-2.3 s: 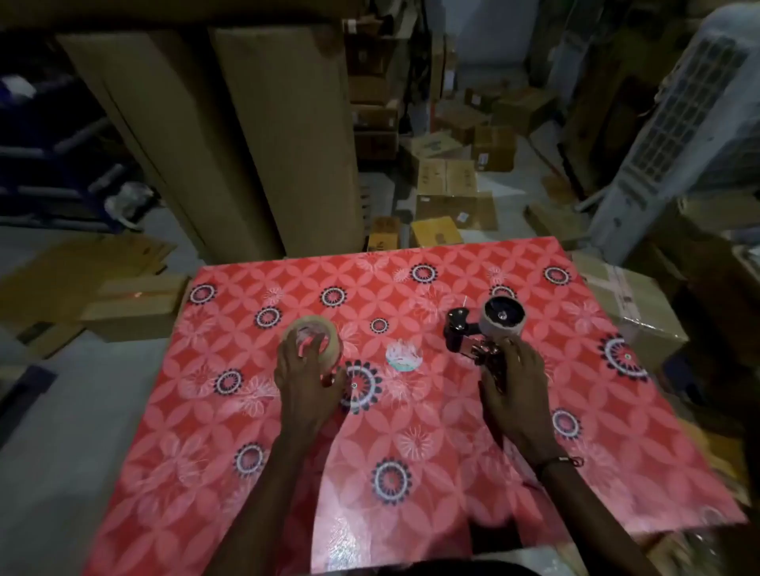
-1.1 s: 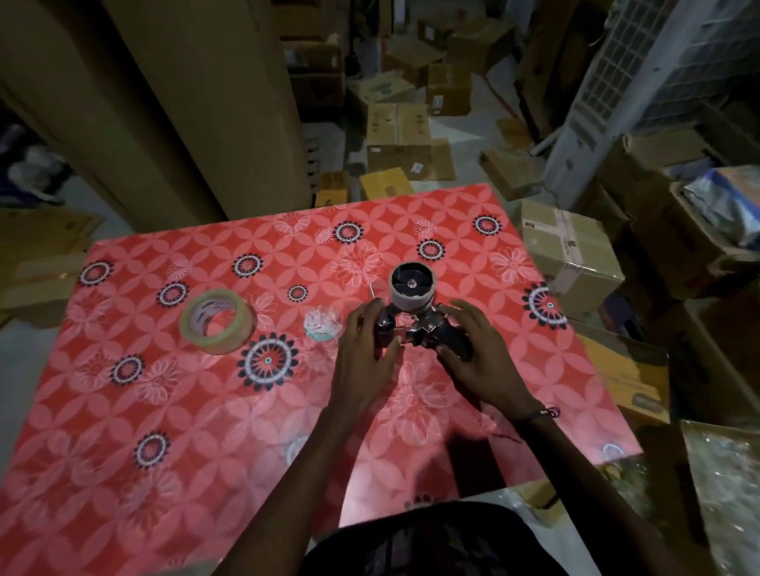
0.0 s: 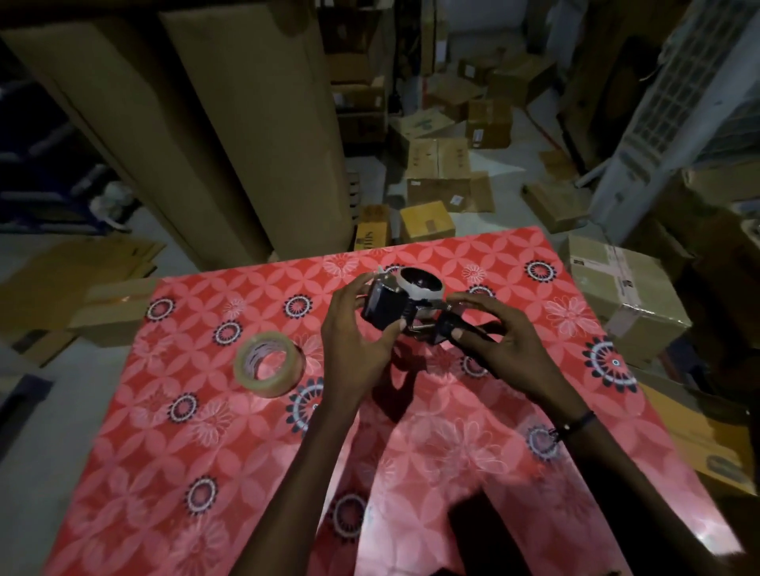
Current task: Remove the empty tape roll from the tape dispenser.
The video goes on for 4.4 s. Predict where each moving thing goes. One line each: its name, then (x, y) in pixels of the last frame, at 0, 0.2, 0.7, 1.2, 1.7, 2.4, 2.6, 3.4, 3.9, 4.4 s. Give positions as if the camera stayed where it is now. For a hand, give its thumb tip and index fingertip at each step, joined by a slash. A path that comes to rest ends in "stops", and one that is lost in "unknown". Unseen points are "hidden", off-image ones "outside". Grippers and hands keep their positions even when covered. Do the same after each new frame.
black handheld tape dispenser: (425, 314) (418, 317) (416, 323) (429, 305) (427, 314) (424, 337) (426, 346) (422, 352) (418, 352) (417, 364)
empty whitish tape core: (419, 286) (412, 287) (412, 277) (411, 261) (400, 273) (423, 297) (425, 311) (405, 311) (396, 317) (393, 325)
left hand: (401, 320)/(371, 275) (390, 331)/(377, 291) (379, 344)/(365, 314) (379, 320)/(356, 294) (388, 306)/(361, 268) (394, 349)/(388, 315) (395, 349)/(387, 314) (397, 337)/(369, 310) (406, 341)/(381, 298) (398, 351)/(381, 298)
right hand: (457, 332)/(451, 299) (444, 346)/(452, 303) (430, 322)/(435, 352) (434, 339)/(466, 303) (435, 346)/(457, 304) (444, 344)/(454, 337) (447, 343)/(457, 340) (426, 368)/(437, 346) (425, 375)/(436, 355) (418, 376)/(429, 364)

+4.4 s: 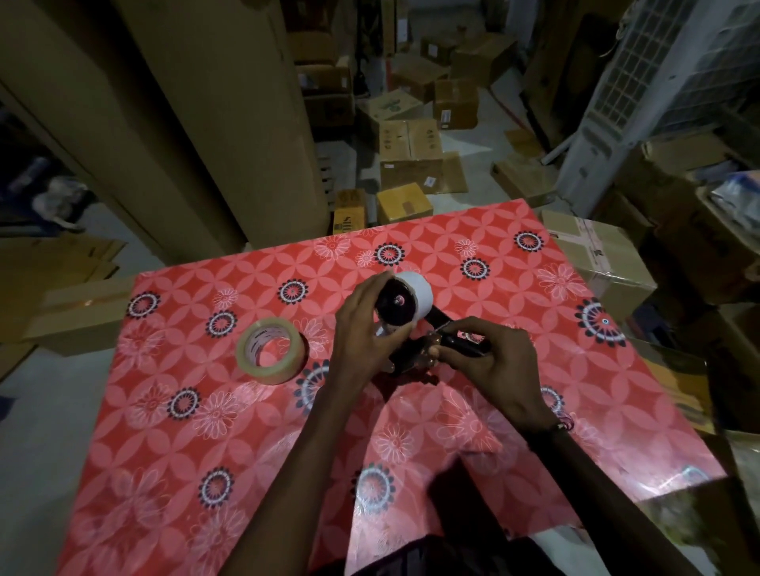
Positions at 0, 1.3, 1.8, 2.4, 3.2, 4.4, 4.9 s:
black handheld tape dispenser: (427, 336) (432, 379) stops
empty whitish tape core: (404, 299) (415, 339) stops
left hand: (408, 325)/(387, 275) (403, 335)/(392, 312) (403, 331)/(393, 312) (399, 331)/(395, 322) (398, 329)/(394, 319) (440, 353)/(405, 318) (440, 352)/(403, 319)
right hand: (432, 347)/(442, 334) (428, 329)/(435, 318) (429, 329)/(433, 320) (426, 329)/(427, 321) (423, 325)/(424, 317) (449, 357)/(451, 361) (451, 354)/(451, 360)

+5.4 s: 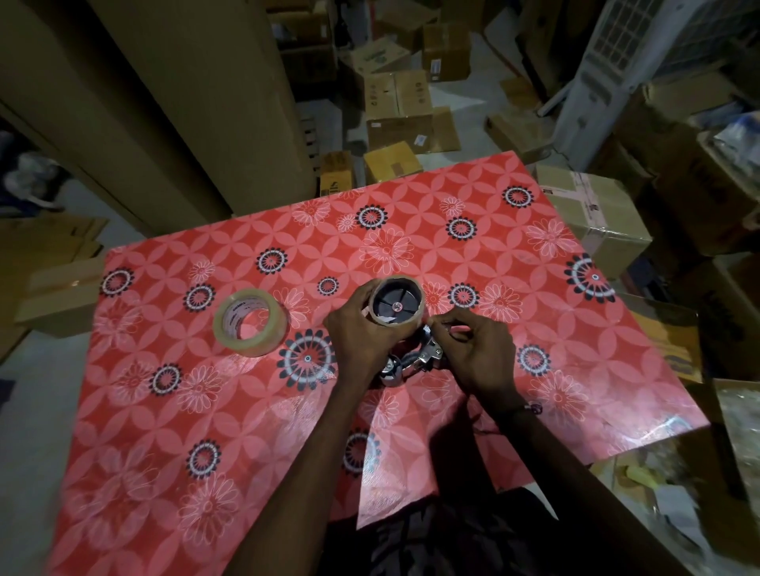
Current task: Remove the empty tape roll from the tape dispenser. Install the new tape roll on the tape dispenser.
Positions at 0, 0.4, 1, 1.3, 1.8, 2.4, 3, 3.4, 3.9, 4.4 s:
empty whitish tape core: (397, 304) (396, 304) (392, 295) (384, 295) (402, 273) (416, 252) (357, 273) (292, 291) (233, 297) (198, 304)
left hand: (424, 310)/(384, 282) (421, 312)/(386, 285) (409, 307)/(375, 277) (408, 317)/(363, 274) (401, 286)/(369, 263) (402, 262)/(386, 248) (341, 277)/(334, 275) (269, 300)/(262, 284) (205, 323)/(193, 301) (173, 332)/(156, 304)
right hand: (435, 316)/(434, 323) (434, 314)/(434, 323) (433, 312)/(436, 321) (436, 309)/(436, 299) (438, 271)/(430, 251) (428, 267)/(436, 226) (368, 298)/(372, 250) (302, 320)/(303, 264) (241, 332)/(240, 268) (207, 337)/(196, 276)

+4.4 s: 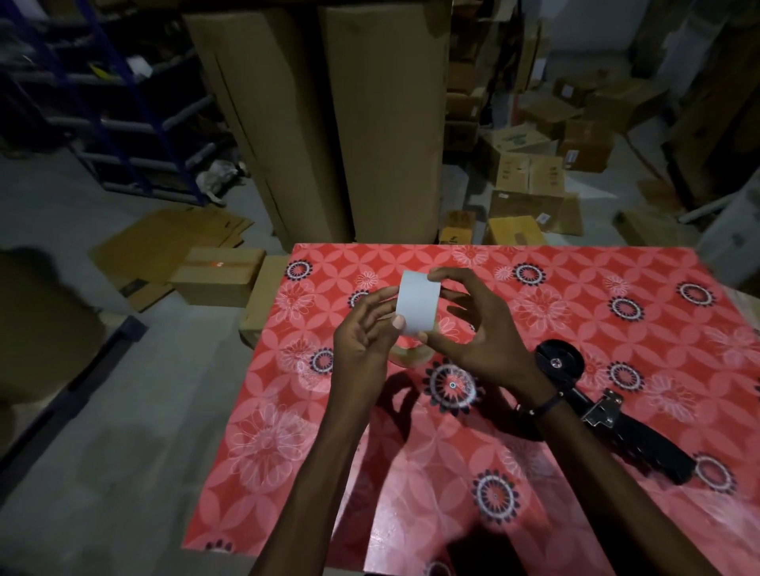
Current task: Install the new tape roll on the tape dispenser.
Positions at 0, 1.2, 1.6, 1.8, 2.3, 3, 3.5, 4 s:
empty whitish tape core: (417, 303) (344, 306) stops
full roll of clear yellowish tape: (407, 344) (407, 344) (407, 344) (407, 344) (410, 332) (423, 330) (429, 312) (434, 302)
left hand: (397, 319)/(395, 293) (326, 333)/(325, 314) (326, 350)/(331, 329) (346, 367)/(355, 348) (408, 363)/(411, 345) (408, 347)/(415, 335) (419, 330)/(416, 306) (423, 318)/(413, 293)
right hand: (420, 332)/(432, 279) (321, 325)/(349, 278) (391, 316)/(397, 285) (428, 346)/(435, 318) (430, 353)/(436, 322) (429, 344)/(436, 300) (432, 347)/(450, 275) (436, 340)/(452, 263)

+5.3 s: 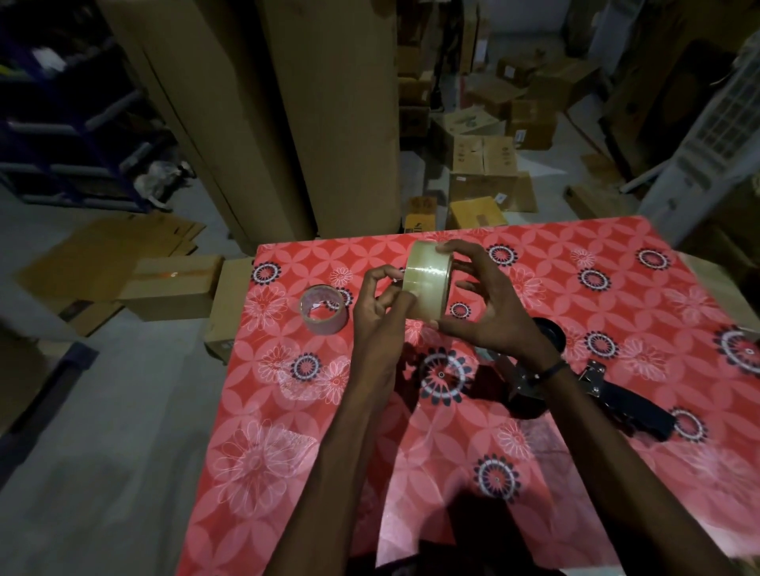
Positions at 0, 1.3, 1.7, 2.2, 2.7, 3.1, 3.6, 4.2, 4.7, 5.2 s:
full roll of clear yellowish tape: (426, 281) (432, 292) (430, 294) (433, 303) (454, 303) (453, 301) (454, 309) (481, 316) (549, 311) (571, 320)
left hand: (413, 294)/(407, 278) (417, 283)/(424, 274) (416, 288)/(407, 263) (407, 294)/(419, 277) (424, 306)/(417, 293) (409, 305)/(410, 304) (391, 305)/(399, 309) (434, 307)/(437, 311) (482, 287)/(480, 295) (507, 304)/(510, 309)
right hand: (431, 319)/(443, 248) (432, 333)/(448, 251) (431, 334)/(446, 254) (451, 295)/(453, 272) (447, 315)/(481, 279) (441, 318)/(488, 273) (441, 329)/(491, 283) (464, 337)/(520, 289) (540, 346)/(593, 287) (556, 344)/(603, 294)

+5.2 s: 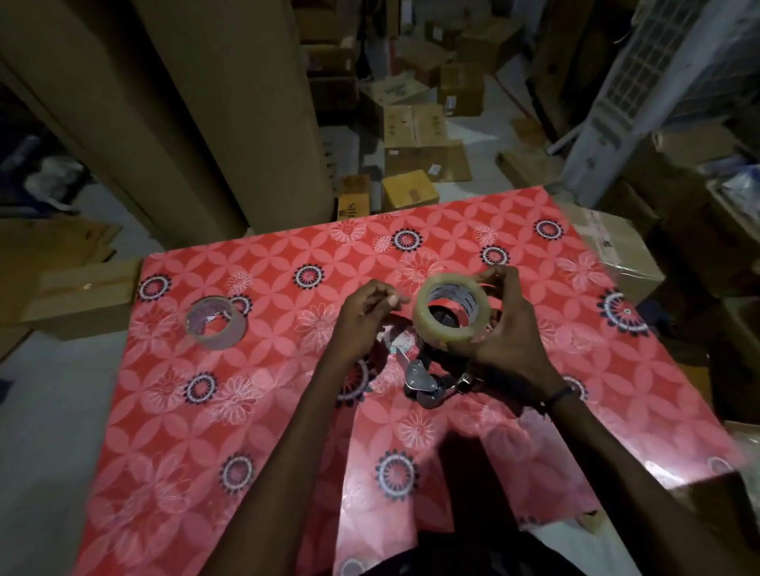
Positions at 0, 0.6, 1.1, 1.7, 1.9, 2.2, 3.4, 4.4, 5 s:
black handheld tape dispenser: (458, 368) (458, 368) (458, 368) (458, 368) (458, 368) (458, 368) (458, 368) (470, 379) (458, 365)
full roll of clear yellowish tape: (451, 310) (444, 317) (447, 318) (439, 320) (439, 321) (438, 323) (440, 328) (448, 333) (466, 320)
left hand: (395, 297)/(399, 303) (385, 321)/(391, 318) (390, 323)/(386, 301) (422, 345)/(417, 293) (419, 347)/(413, 296) (423, 350)/(416, 298) (425, 352)/(416, 306) (422, 382)/(407, 359) (423, 366)/(427, 345)
right hand: (433, 338)/(477, 282) (430, 349)/(453, 287) (435, 348)/(452, 288) (430, 351)/(447, 292) (431, 351)/(448, 292) (429, 353)/(447, 294) (434, 358)/(441, 304) (476, 389)/(476, 360) (451, 383)/(456, 351)

